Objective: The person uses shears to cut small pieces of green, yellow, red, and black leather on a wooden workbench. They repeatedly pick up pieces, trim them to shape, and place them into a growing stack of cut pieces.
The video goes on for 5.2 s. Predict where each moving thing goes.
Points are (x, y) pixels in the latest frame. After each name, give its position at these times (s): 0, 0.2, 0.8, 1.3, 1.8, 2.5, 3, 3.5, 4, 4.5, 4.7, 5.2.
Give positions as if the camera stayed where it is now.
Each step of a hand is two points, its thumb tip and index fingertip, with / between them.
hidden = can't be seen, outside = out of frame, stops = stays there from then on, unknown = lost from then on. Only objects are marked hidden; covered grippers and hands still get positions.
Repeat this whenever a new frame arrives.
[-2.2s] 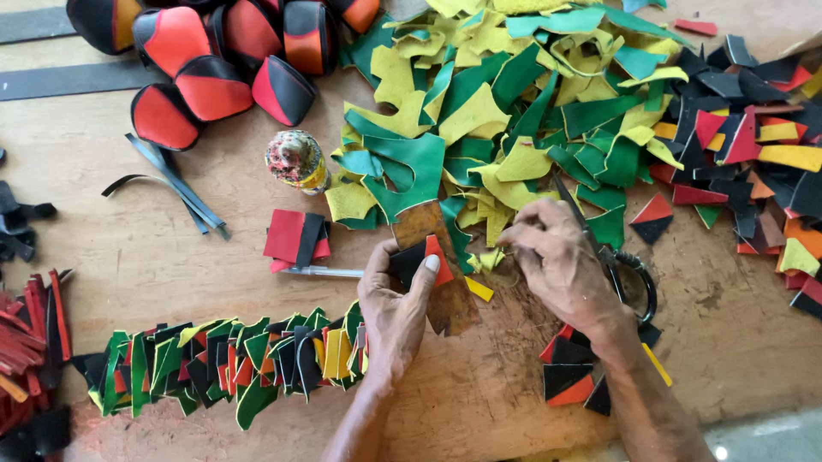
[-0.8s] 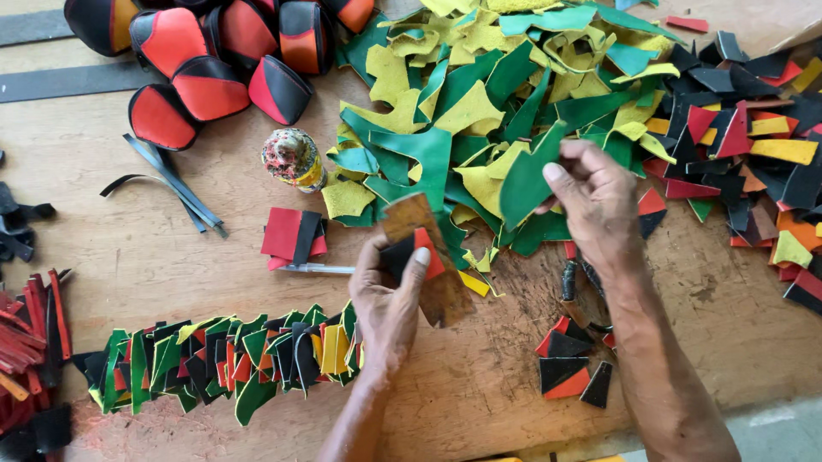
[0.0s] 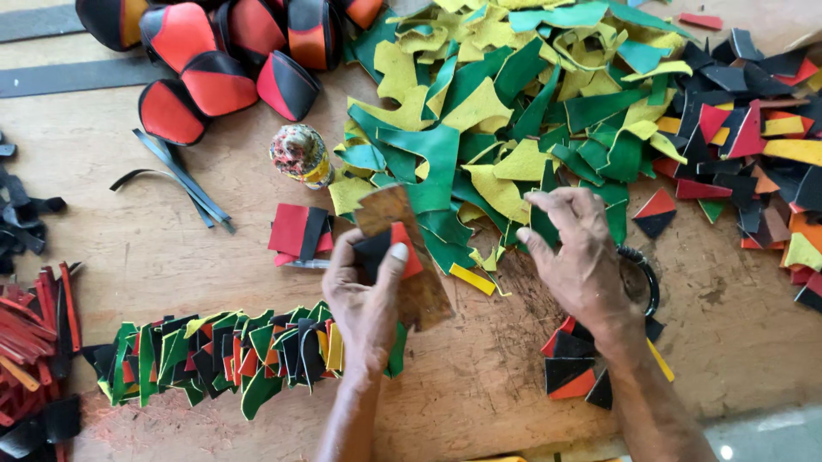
brown template with black and red leather patch: (402, 254) (423, 263) (453, 271) (457, 268) (484, 249) (479, 236) (494, 236) (475, 250) (427, 247) (434, 249) (438, 250) (434, 244)
pointed green leather piece with yellow back: hidden hidden hidden hidden hidden hidden hidden (603, 182) (516, 230) (501, 234) (505, 241) (502, 224)
small yellow leather strip: (473, 278) (470, 278) (479, 329) stops
left hand: (401, 247)/(382, 234) (424, 255)/(412, 241) (459, 266)/(446, 252) (461, 264)/(451, 247) (490, 247)/(478, 228) (486, 239)/(471, 224) (501, 238)/(488, 224) (491, 247)/(479, 229) (428, 240)/(412, 222) (437, 247)/(423, 229) stops
right hand: (524, 236)/(534, 200) (467, 293)/(478, 266) (510, 248)/(524, 194) (497, 252)/(504, 201) (513, 250)/(518, 213) (568, 217)/(605, 171) (620, 195)/(645, 166) (626, 197)/(663, 214) (532, 217)/(535, 198) (509, 240)/(514, 193) (514, 246)/(512, 199) (541, 214)/(525, 188)

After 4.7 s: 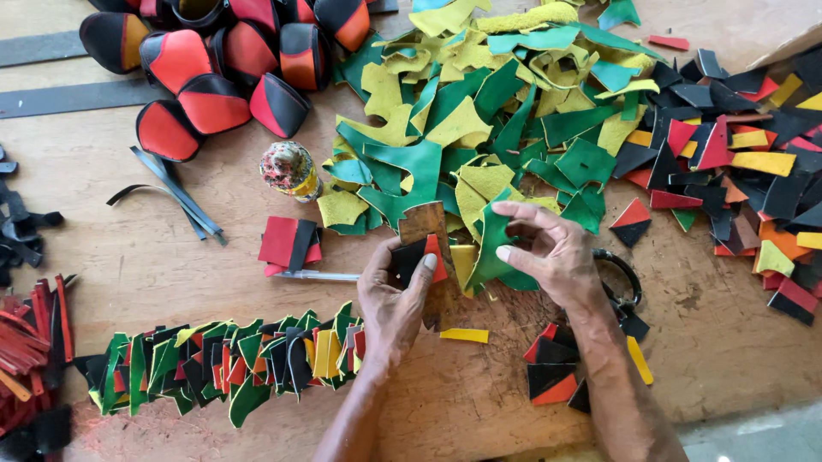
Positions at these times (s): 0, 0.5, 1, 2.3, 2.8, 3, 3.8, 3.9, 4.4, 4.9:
pointed green leather piece with yellow back: (493, 250) (490, 234) (491, 237) (470, 274) (470, 276) (470, 276) (469, 276) (468, 277) (463, 279) (460, 283)
left hand: (432, 257)/(417, 239) (429, 252)/(413, 237) (430, 253)/(415, 235) (442, 263)/(430, 246) (443, 265)/(430, 249) (442, 264)/(431, 248) (441, 268)/(431, 250) (442, 268)/(432, 250) (442, 268)/(429, 247) (449, 272)/(430, 244)
right hand: (502, 256)/(499, 210) (526, 225)/(511, 200) (512, 254)/(508, 197) (498, 297)/(473, 239) (497, 298)/(472, 245) (498, 288)/(472, 242) (491, 281)/(466, 241) (490, 280)/(466, 239) (485, 280)/(461, 241) (487, 297)/(460, 248)

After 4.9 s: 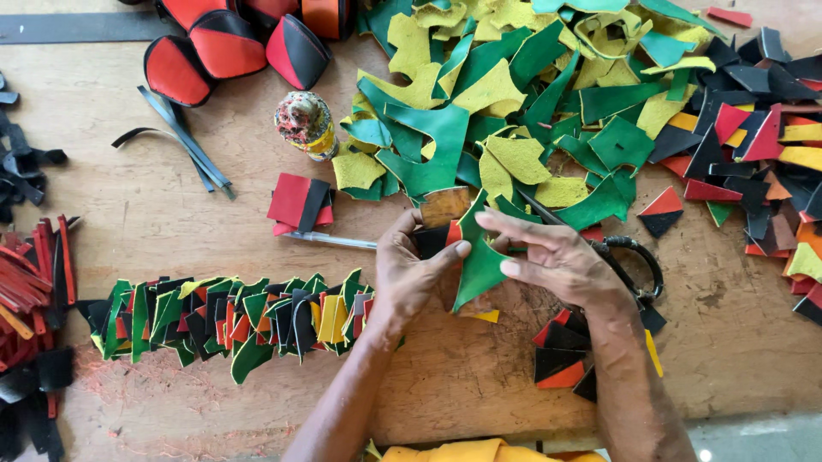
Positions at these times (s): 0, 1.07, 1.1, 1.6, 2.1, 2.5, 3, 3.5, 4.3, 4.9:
brown template with black and red leather patch: (447, 236) (445, 233) (445, 233) (434, 238) (421, 233) (420, 232) (419, 231) (404, 228) (412, 226) (424, 217)
pointed green leather piece with yellow back: (479, 257) (479, 244) (479, 244) (475, 247) (468, 238) (467, 234) (467, 232) (461, 220) (467, 220) (481, 218)
left hand: (469, 244)/(451, 214) (464, 237)/(444, 214) (464, 237)/(443, 214) (456, 239)/(440, 209) (451, 229)/(431, 208) (448, 229)/(429, 202) (446, 227)/(427, 203) (438, 221)/(411, 195) (441, 223)/(420, 214) (453, 224)/(422, 194)
right hand: (506, 273)/(482, 220) (502, 252)/(495, 225) (500, 251)/(494, 227) (497, 252)/(493, 235) (478, 262)/(476, 211) (470, 261)/(473, 221) (468, 259)/(474, 220) (467, 250)/(505, 202) (466, 246)/(483, 208) (473, 237)/(488, 209)

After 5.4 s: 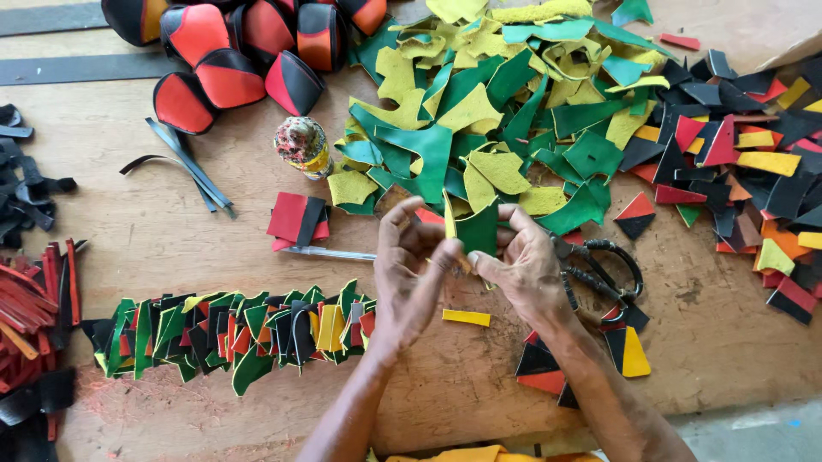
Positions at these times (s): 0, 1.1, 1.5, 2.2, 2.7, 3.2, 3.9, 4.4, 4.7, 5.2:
brown template with black and red leather patch: (429, 223) (430, 262) stops
pointed green leather piece with yellow back: (473, 228) (474, 218) (448, 213) (460, 169) (443, 171) (448, 172) (454, 174) (454, 177) (435, 180) (491, 248)
large black-handled shears: (575, 259) (575, 259) (558, 260) (541, 311) (479, 312) (479, 296) (481, 294) (484, 293) (529, 291) (603, 275)
left hand: (455, 246)/(423, 201) (461, 242)/(448, 233) (434, 226)/(402, 204) (450, 206)/(436, 163) (437, 203)/(418, 160) (443, 208)/(425, 163) (449, 209)/(432, 163) (447, 210)/(432, 164) (422, 201)/(404, 178) (484, 265)/(472, 252)
right hand: (471, 256)/(480, 221) (525, 253)/(523, 232) (574, 295)/(595, 261) (525, 349)/(530, 324) (465, 345)/(472, 317) (459, 320)/(471, 308) (461, 314)/(472, 307) (462, 317)/(472, 305) (515, 309)/(547, 294) (492, 271)/(503, 224)

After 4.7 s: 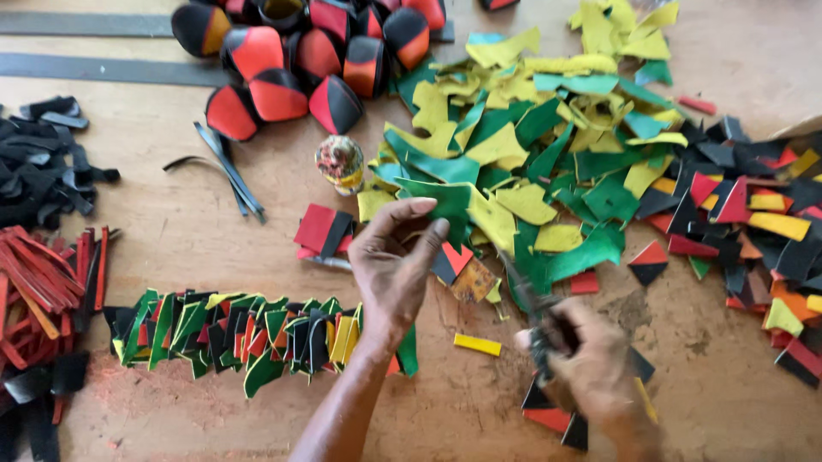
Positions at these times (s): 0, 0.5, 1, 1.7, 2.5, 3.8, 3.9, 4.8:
brown template with black and red leather patch: (459, 267) (459, 267) (459, 267) (479, 252) (474, 268) (470, 275) stops
pointed green leather piece with yellow back: (457, 208) (503, 275) (500, 278) (496, 282) (504, 296) (488, 299) stops
large black-handled shears: (537, 321) (610, 309) stops
left hand: (443, 226)/(429, 203) (496, 291)/(485, 278) (455, 270)/(402, 232) (455, 263)/(441, 237) (458, 281)/(458, 257) stops
right hand: (521, 338)/(553, 327) (504, 297)/(516, 254) (507, 264)/(501, 255) (507, 268)/(508, 254) (503, 280)/(509, 268) (497, 286)/(490, 244) stops

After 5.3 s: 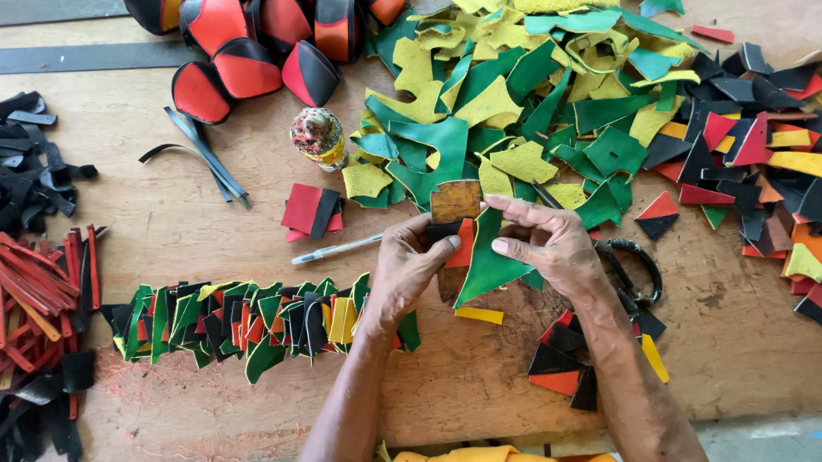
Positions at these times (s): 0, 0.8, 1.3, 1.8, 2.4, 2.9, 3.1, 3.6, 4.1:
brown template with black and red leather patch: (457, 240) (456, 244) (460, 247) (460, 247) (452, 241) (420, 236) (419, 235) (418, 234) (415, 228)
pointed green leather piece with yellow back: (489, 262) (504, 264) (491, 267) (491, 267) (493, 251) (460, 231) stops
left hand: (457, 240)/(461, 224) (454, 242)/(460, 227) (459, 245)/(466, 231) (461, 246)/(468, 230) (473, 232)/(467, 222) (438, 222)/(433, 215) (436, 224)/(430, 215) (434, 222)/(430, 215) (431, 217)/(425, 214)
right hand: (497, 249)/(493, 202) (512, 251)/(506, 204) (500, 255)/(493, 208) (500, 254)/(492, 210) (522, 216)/(523, 164) (467, 255)/(471, 224) (465, 256)/(469, 224) (459, 253)/(472, 234) (453, 253)/(461, 224)

